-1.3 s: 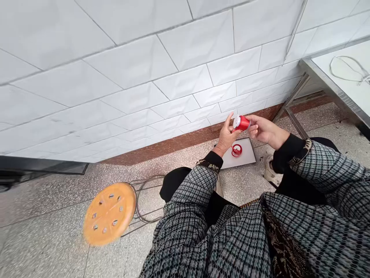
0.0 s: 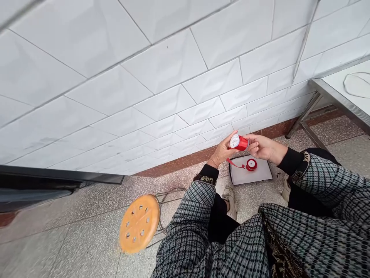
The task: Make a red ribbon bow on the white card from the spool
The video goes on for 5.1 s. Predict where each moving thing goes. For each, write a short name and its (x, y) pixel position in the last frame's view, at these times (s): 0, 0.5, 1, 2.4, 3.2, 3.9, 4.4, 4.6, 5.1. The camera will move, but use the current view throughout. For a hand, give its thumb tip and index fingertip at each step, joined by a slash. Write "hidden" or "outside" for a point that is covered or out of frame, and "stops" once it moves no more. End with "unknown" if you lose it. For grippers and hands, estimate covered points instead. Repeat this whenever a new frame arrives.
white spool wound with red ribbon: (239, 143) (243, 143) (250, 140) (258, 129) (251, 139) (256, 140) (257, 134) (254, 135) (257, 134)
red satin ribbon: (230, 158) (232, 156) (238, 150) (252, 138) (245, 145) (251, 148) (256, 146) (254, 148) (252, 143)
left hand: (243, 151)/(238, 131) (243, 151)/(244, 133) (251, 147)/(252, 134) (257, 137)/(253, 132) (250, 132)/(249, 137) (255, 141)/(254, 144) (258, 147)/(258, 149) (255, 147)/(254, 148) (257, 143)/(255, 149)
right hand: (243, 140)/(244, 138) (246, 140)/(247, 138) (253, 138)/(257, 137) (257, 128)/(259, 130) (253, 140)/(252, 143) (259, 138)/(256, 137) (259, 132)/(257, 132) (256, 132)/(255, 133) (260, 131)/(261, 131)

